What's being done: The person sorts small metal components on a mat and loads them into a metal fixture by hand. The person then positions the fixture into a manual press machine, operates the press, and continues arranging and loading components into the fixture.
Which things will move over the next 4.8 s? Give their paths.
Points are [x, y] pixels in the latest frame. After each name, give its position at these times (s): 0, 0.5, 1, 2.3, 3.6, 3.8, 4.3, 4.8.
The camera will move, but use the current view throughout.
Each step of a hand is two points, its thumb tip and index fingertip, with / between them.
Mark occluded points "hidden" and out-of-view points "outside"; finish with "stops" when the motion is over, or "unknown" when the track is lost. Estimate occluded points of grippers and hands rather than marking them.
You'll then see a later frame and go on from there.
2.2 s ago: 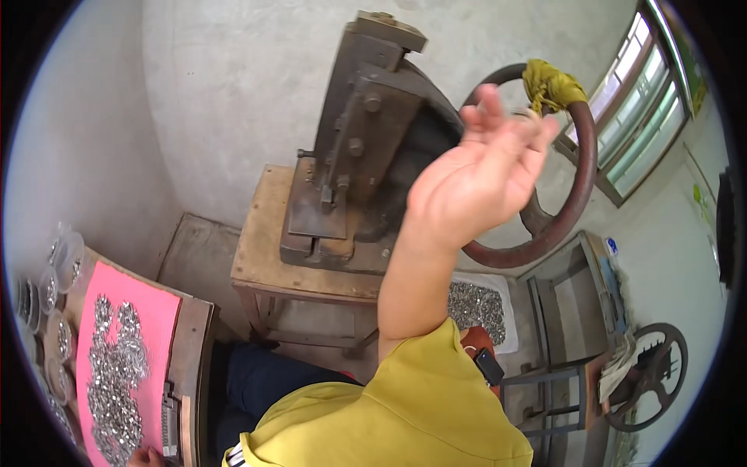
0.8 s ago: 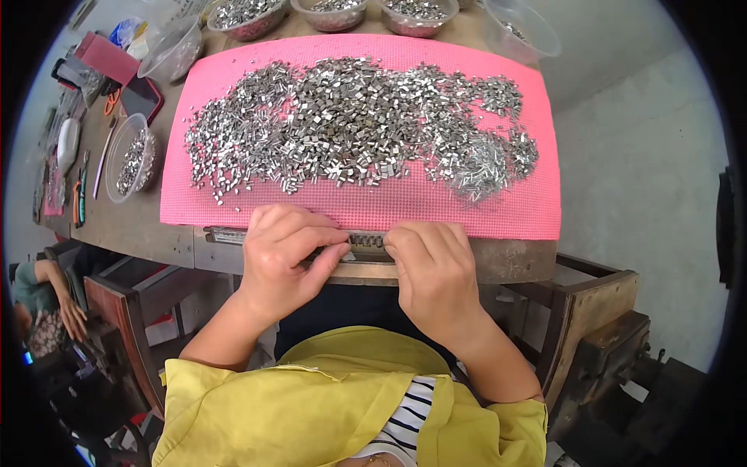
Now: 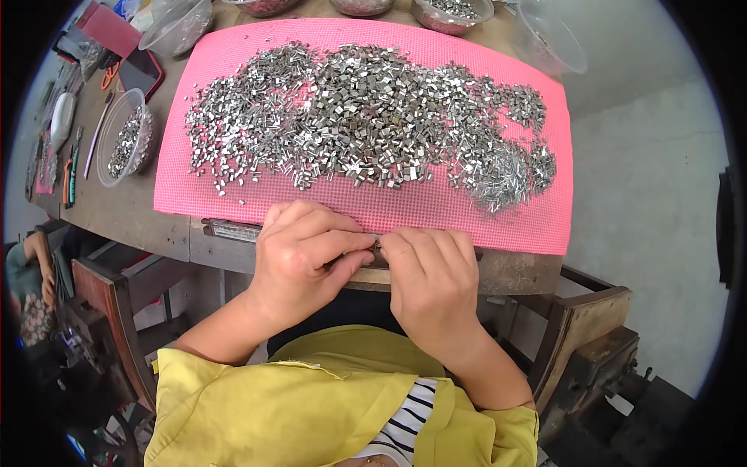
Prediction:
left hand: [359, 254]/[366, 239] [357, 260]/[367, 248] [349, 256]/[361, 242] [320, 213]/[319, 182] [317, 206]/[315, 180] [317, 203]/[317, 178] [285, 192]/[291, 176] [301, 209]/[306, 194]

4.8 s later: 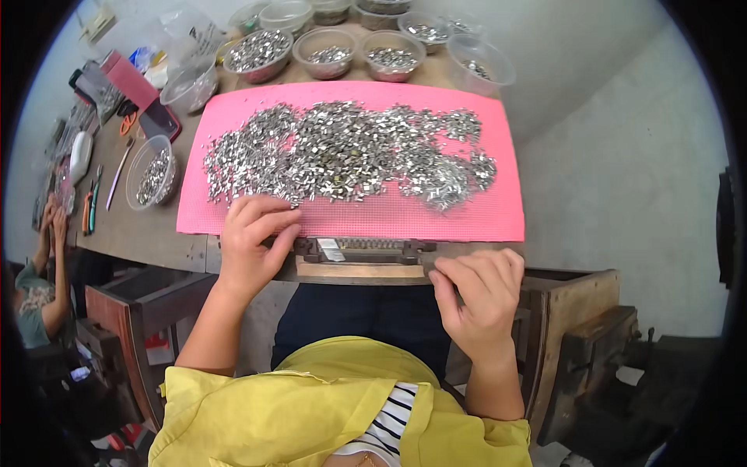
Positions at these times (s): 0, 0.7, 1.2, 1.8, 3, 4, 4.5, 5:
left hand: [292, 226]/[295, 213] [311, 207]/[328, 190] [302, 214]/[308, 200] [313, 209]/[313, 198] [301, 214]/[304, 204] [306, 209]/[304, 199] [306, 215]/[308, 200] [308, 211]/[310, 199]
right hand: [438, 274]/[442, 265] [355, 216]/[345, 194] [383, 235]/[373, 219] [383, 216]/[374, 199] [372, 211]/[368, 199] [370, 211]/[367, 204] [368, 213]/[366, 203] [384, 224]/[382, 219]

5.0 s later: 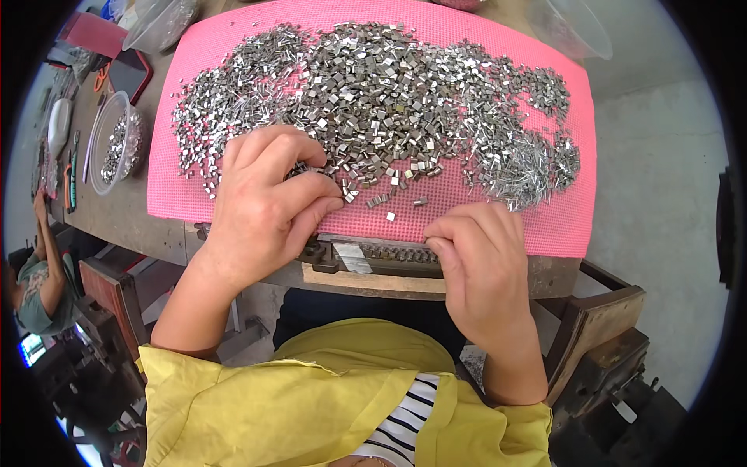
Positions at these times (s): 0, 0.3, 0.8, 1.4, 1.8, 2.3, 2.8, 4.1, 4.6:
left hand: [323, 205]/[326, 191] [318, 208]/[323, 193] [382, 263]/[392, 253] [381, 263]/[390, 242] [357, 221]/[356, 204] [362, 205]/[359, 198] [347, 217]/[359, 203] [408, 268]/[420, 257] [405, 271]/[420, 255]
right hand: [436, 242]/[435, 237] [428, 254]/[425, 246] [424, 271]/[425, 243] [428, 264]/[429, 248] [432, 238]/[428, 224] [429, 214]/[429, 200] [417, 209]/[423, 201] [451, 274]/[456, 262] [443, 272]/[448, 255]

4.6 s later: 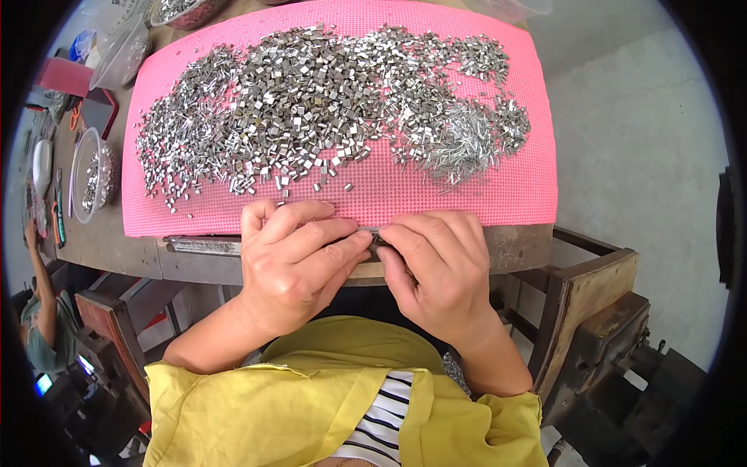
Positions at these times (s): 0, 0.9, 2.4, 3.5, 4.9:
dark slotted metal fixture: [373, 245] [373, 245] [465, 258] [379, 254] [387, 264]
long grey metal fixture plate: [211, 245] [211, 245] hidden [372, 249] [389, 261]
left hand: [354, 254]/[362, 235] [344, 258]/[350, 234] [365, 332]/[368, 316] [354, 270]/[374, 215] [386, 186]/[402, 169]
right hand: [392, 250]/[389, 231] [390, 246]/[384, 231] [438, 226]/[448, 202] [416, 290]/[430, 256] [506, 171]/[514, 162]

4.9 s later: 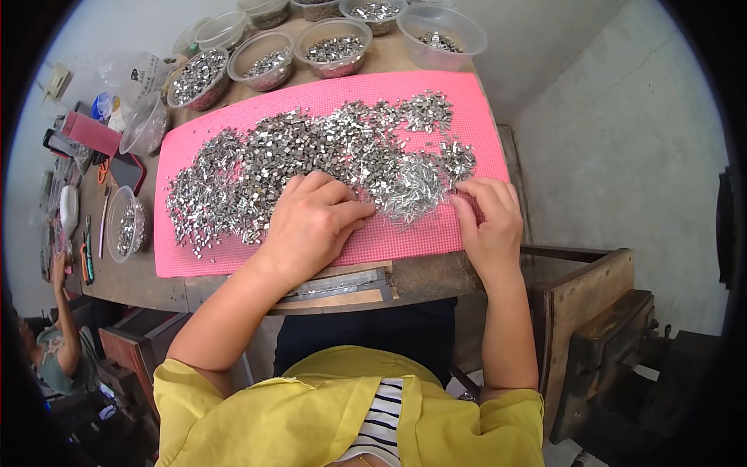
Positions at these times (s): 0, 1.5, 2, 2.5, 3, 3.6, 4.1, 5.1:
left hand: [355, 224]/[365, 209] [348, 246]/[343, 243] [358, 256]/[354, 249] [328, 269]/[328, 265] [335, 288]/[333, 281] [335, 290]/[334, 284] [336, 290]/[339, 282] [343, 212]/[350, 202]
right hand: [458, 199]/[462, 190] [457, 214]/[464, 209] [428, 244]/[428, 241] [375, 280]/[374, 273] [376, 286]/[368, 277] [376, 283]/[371, 273] [375, 283]/[371, 274] [372, 209]/[375, 208]

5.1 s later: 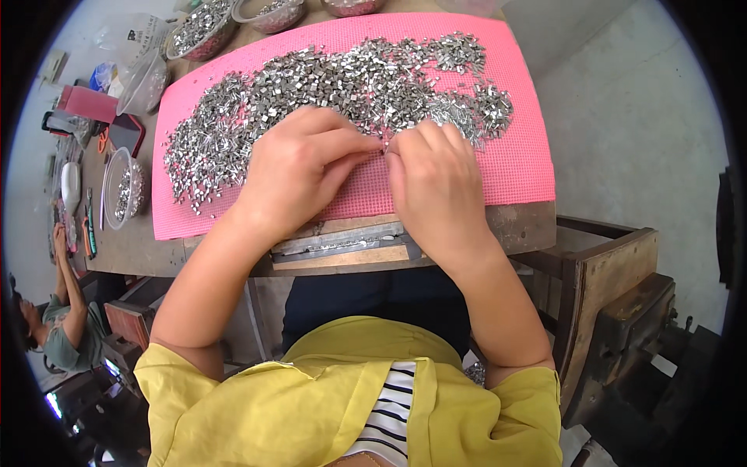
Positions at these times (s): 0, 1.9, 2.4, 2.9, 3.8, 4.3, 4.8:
dark slotted metal fixture: [348, 244] [348, 244] [348, 244] [348, 244] [369, 242] [297, 244] [297, 244]
long grey metal fixture plate: [345, 242] [345, 242] [345, 242] [345, 242] [375, 237] [306, 239] [306, 239]
left hand: [362, 157]/[369, 146] [355, 241]/[355, 233] [355, 243]/[356, 237] [354, 251]/[363, 236] [332, 263]/[334, 256] [256, 239]/[238, 241] [244, 236]/[240, 243]
right hand: [395, 155]/[398, 155] [394, 228]/[394, 219] [393, 228]/[391, 221] [391, 229]/[390, 221] [418, 246]/[417, 203] [290, 202]/[276, 191] [289, 186]/[284, 182]

